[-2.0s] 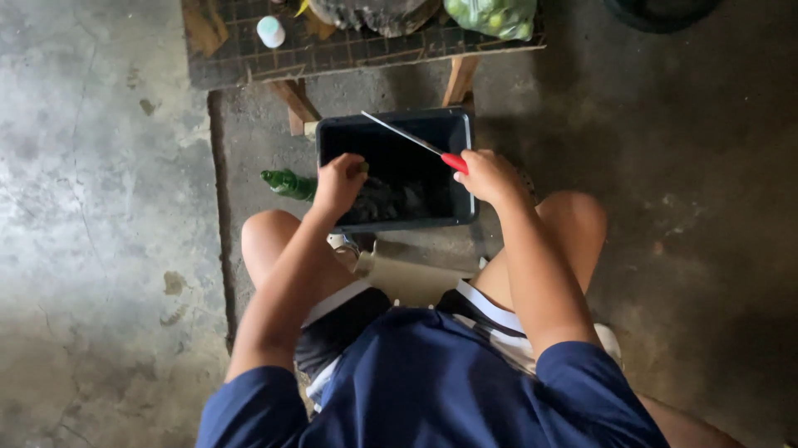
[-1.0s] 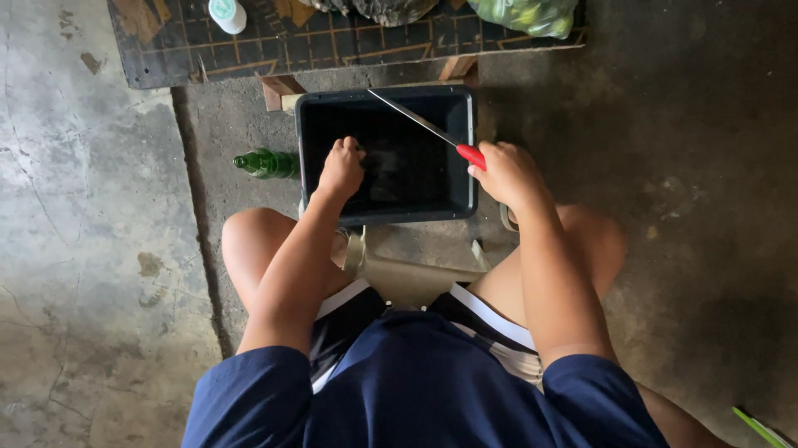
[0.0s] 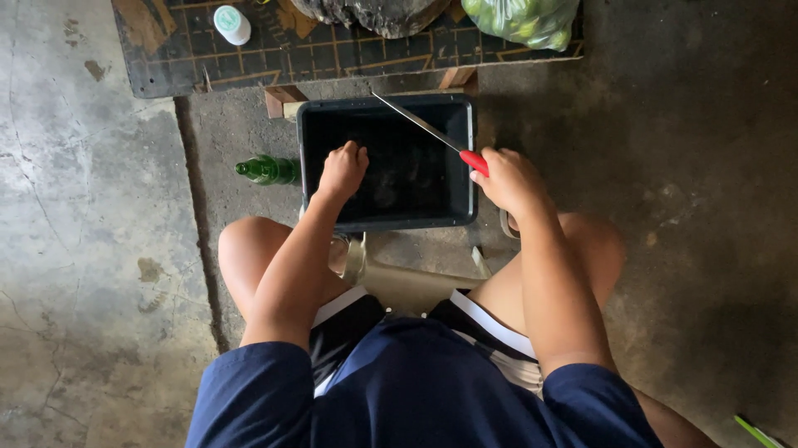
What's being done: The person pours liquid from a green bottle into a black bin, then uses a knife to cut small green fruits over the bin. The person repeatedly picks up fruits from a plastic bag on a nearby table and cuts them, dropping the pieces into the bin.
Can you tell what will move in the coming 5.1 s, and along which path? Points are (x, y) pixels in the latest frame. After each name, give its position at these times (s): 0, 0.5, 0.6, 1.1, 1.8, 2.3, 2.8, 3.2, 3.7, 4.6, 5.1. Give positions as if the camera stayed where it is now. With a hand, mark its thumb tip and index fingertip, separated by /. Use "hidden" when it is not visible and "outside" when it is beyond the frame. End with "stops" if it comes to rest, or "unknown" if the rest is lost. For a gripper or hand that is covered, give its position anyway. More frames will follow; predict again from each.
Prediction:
red-handled kitchen knife: (434, 132) (431, 132) (431, 133) (423, 131) (424, 130) (427, 129) (429, 128) (434, 130) (440, 130) (507, 128) (515, 132)
small green citrus fruit: (362, 151) (360, 152) (361, 155) (371, 164) hidden hidden hidden hidden hidden hidden (365, 151)
left hand: (365, 150)/(355, 158) (363, 155)/(357, 153) (364, 160)/(356, 153) (376, 167)/(365, 166) (379, 163)/(366, 171) (372, 165)/(361, 174) (373, 156)/(363, 164) (366, 151)/(359, 155) (365, 144)/(353, 160) (364, 143)/(355, 140) (364, 156)/(358, 155)
right hand: (473, 178)/(485, 169) (471, 178)/(483, 169) (470, 179)/(482, 168) (464, 176)/(473, 164) (465, 174)/(474, 163) (468, 172)/(478, 164) (472, 173)/(482, 164) (471, 171)/(484, 164) (474, 171)/(489, 164) (529, 174)/(545, 167) (538, 179)/(551, 179)

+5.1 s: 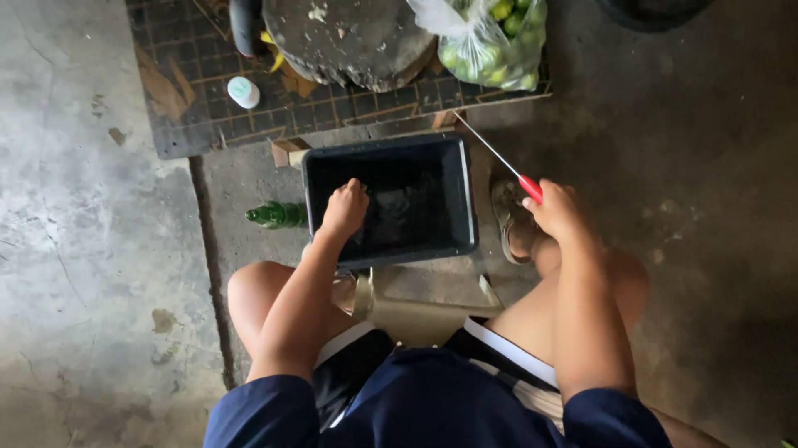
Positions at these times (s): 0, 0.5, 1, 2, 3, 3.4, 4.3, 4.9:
red-handled kitchen knife: (503, 161) (492, 167) (497, 173) (520, 172) (514, 168) (493, 180) (405, 250) (402, 250)
left hand: (364, 193)/(358, 193) (372, 203)/(361, 204) (395, 164)/(392, 150) outside (619, 333)/(603, 340) (491, 364)/(490, 363) (385, 248)/(382, 229) (386, 247)/(383, 236)
right hand: (529, 202)/(542, 200) (514, 207)/(525, 200) (524, 218)/(533, 208) (540, 218)/(549, 215) (537, 212)/(547, 209) (519, 223)/(527, 211) (451, 272)/(468, 269) (448, 272)/(463, 267)

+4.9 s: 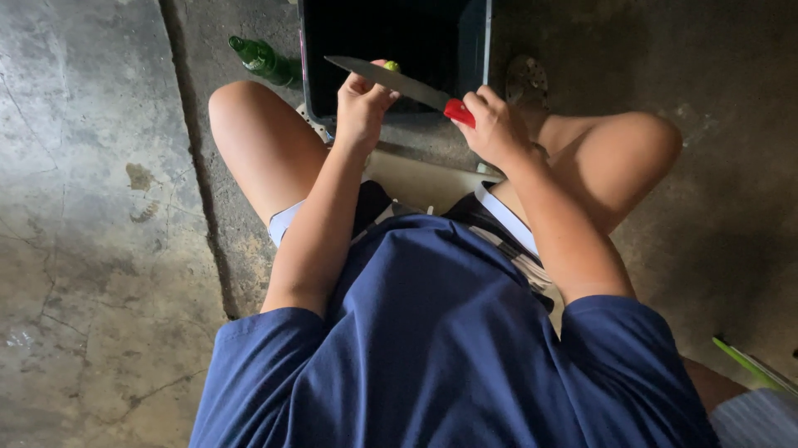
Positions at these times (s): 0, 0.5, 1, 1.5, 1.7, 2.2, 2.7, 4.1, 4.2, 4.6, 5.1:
red-handled kitchen knife: (405, 86) (405, 88) (394, 79) (386, 76) (392, 77) (391, 74) (381, 67) (430, 24) (422, 32) (382, 65) (379, 64)
small green citrus fruit: (390, 67) (390, 71) (388, 69) (383, 68) (382, 67) (373, 61) hidden (381, 67) (378, 66) (369, 54) (368, 54)
left hand: (389, 76)/(385, 64) (386, 75)/(388, 68) (385, 72)/(387, 65) (381, 70)/(379, 76) (377, 71)/(374, 79) (370, 64)/(369, 64) (374, 65)/(373, 65) (384, 66)/(386, 66) (376, 64)/(380, 61) (366, 61)/(367, 72) (366, 53)/(376, 61)
right hand: (453, 119)/(471, 112) (455, 121)/(470, 115) (444, 118)/(456, 108) (433, 111)/(444, 98) (441, 113)/(450, 101) (437, 112)/(444, 100) (424, 107)/(432, 98) (465, 78)/(479, 74) (461, 83)/(476, 84) (433, 102)/(445, 89) (430, 103)/(441, 93)

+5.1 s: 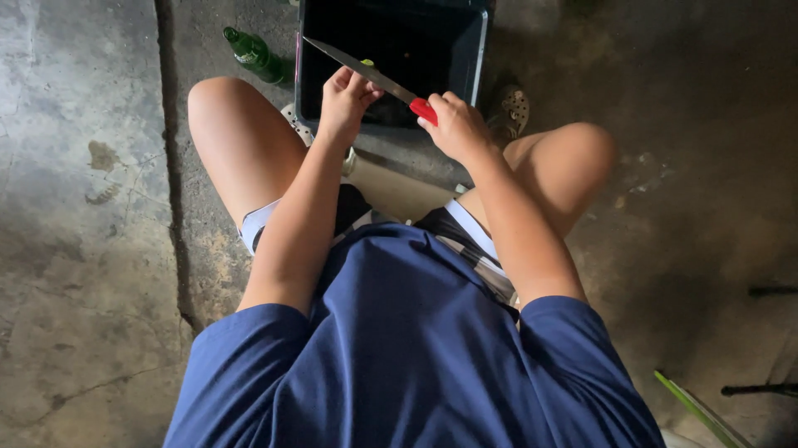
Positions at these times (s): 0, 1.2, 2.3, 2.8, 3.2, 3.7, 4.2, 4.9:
red-handled kitchen knife: (375, 76) (370, 54) (419, 19) (414, 3) (414, 4) (425, 8) (437, 7) (441, 4)
small green citrus fruit: (367, 65) (372, 70) (359, 82) (359, 87) (365, 86) (361, 88) (372, 86) (361, 78)
left hand: (365, 63)/(373, 73) (374, 68)/(377, 68) (364, 84)/(353, 81) (361, 84)/(351, 86) (365, 80)/(358, 89) (364, 84)/(357, 89) (375, 89)/(367, 94) (362, 94)/(357, 79)
right hand: (420, 120)/(432, 112) (408, 107)/(419, 100) (447, 67)/(459, 63) (446, 53)/(456, 53) (445, 54)/(455, 52) (453, 60)/(465, 58) (462, 63)/(473, 60) (462, 57)/(473, 56)

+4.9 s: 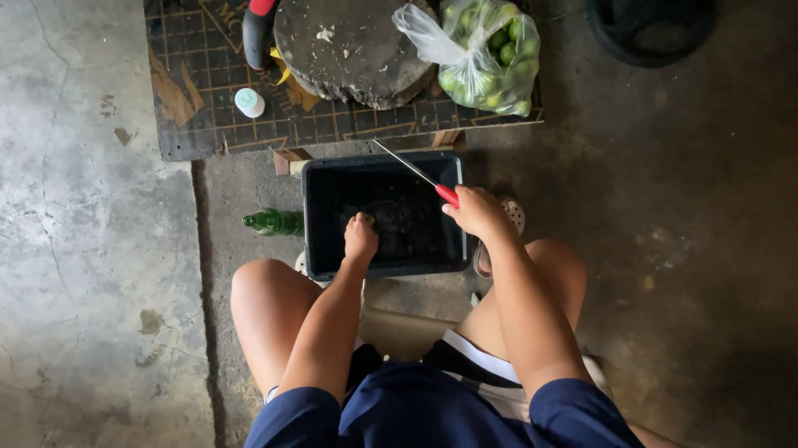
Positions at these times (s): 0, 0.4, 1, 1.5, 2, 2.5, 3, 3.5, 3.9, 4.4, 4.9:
red-handled kitchen knife: (419, 173) (453, 172) (522, 184) (510, 170) (517, 161) stops
small green citrus fruit: (368, 219) (365, 216) (379, 221) (379, 217) (380, 220) (380, 222) (379, 216) (377, 218) (375, 219) (382, 217) (384, 218)
left hand: (371, 231)/(364, 221) (364, 214)/(362, 222) (380, 221)/(377, 222) (383, 216)/(379, 223) (387, 217)/(381, 228) (388, 226)/(380, 227) (386, 218)/(379, 226) (381, 223)/(377, 229) (382, 225)/(377, 226) (387, 221)/(382, 228) (388, 220)/(382, 228)
right hand: (445, 211)/(456, 204) (468, 208)/(481, 205) (530, 219)/(547, 222) (523, 211)/(538, 214) (524, 201)/(538, 204) stops

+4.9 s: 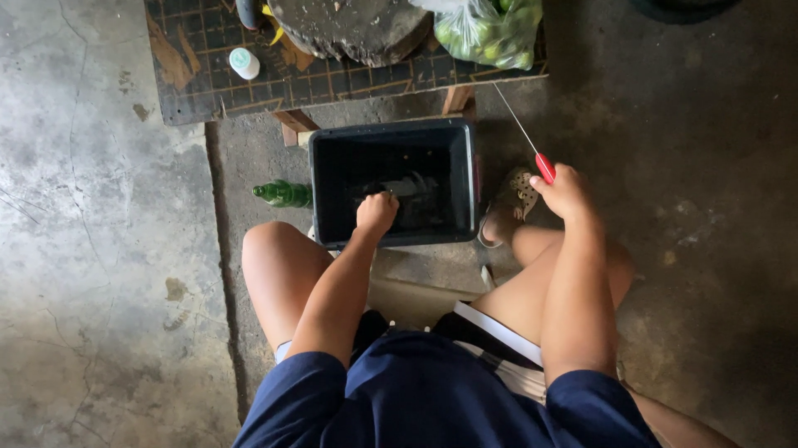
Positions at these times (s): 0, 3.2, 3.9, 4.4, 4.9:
red-handled kitchen knife: (527, 138) (546, 132) (454, 182) (391, 205) (381, 211)
left hand: (394, 197)/(390, 205) (525, 47)/outside (375, 213)/(373, 206) (372, 208)/(369, 209) (370, 203)/(374, 198)
right hand: (533, 179)/(548, 182) (549, 177)/(560, 185) (475, 231)/(487, 223) (428, 237)/(436, 229) (420, 239)/(432, 230)

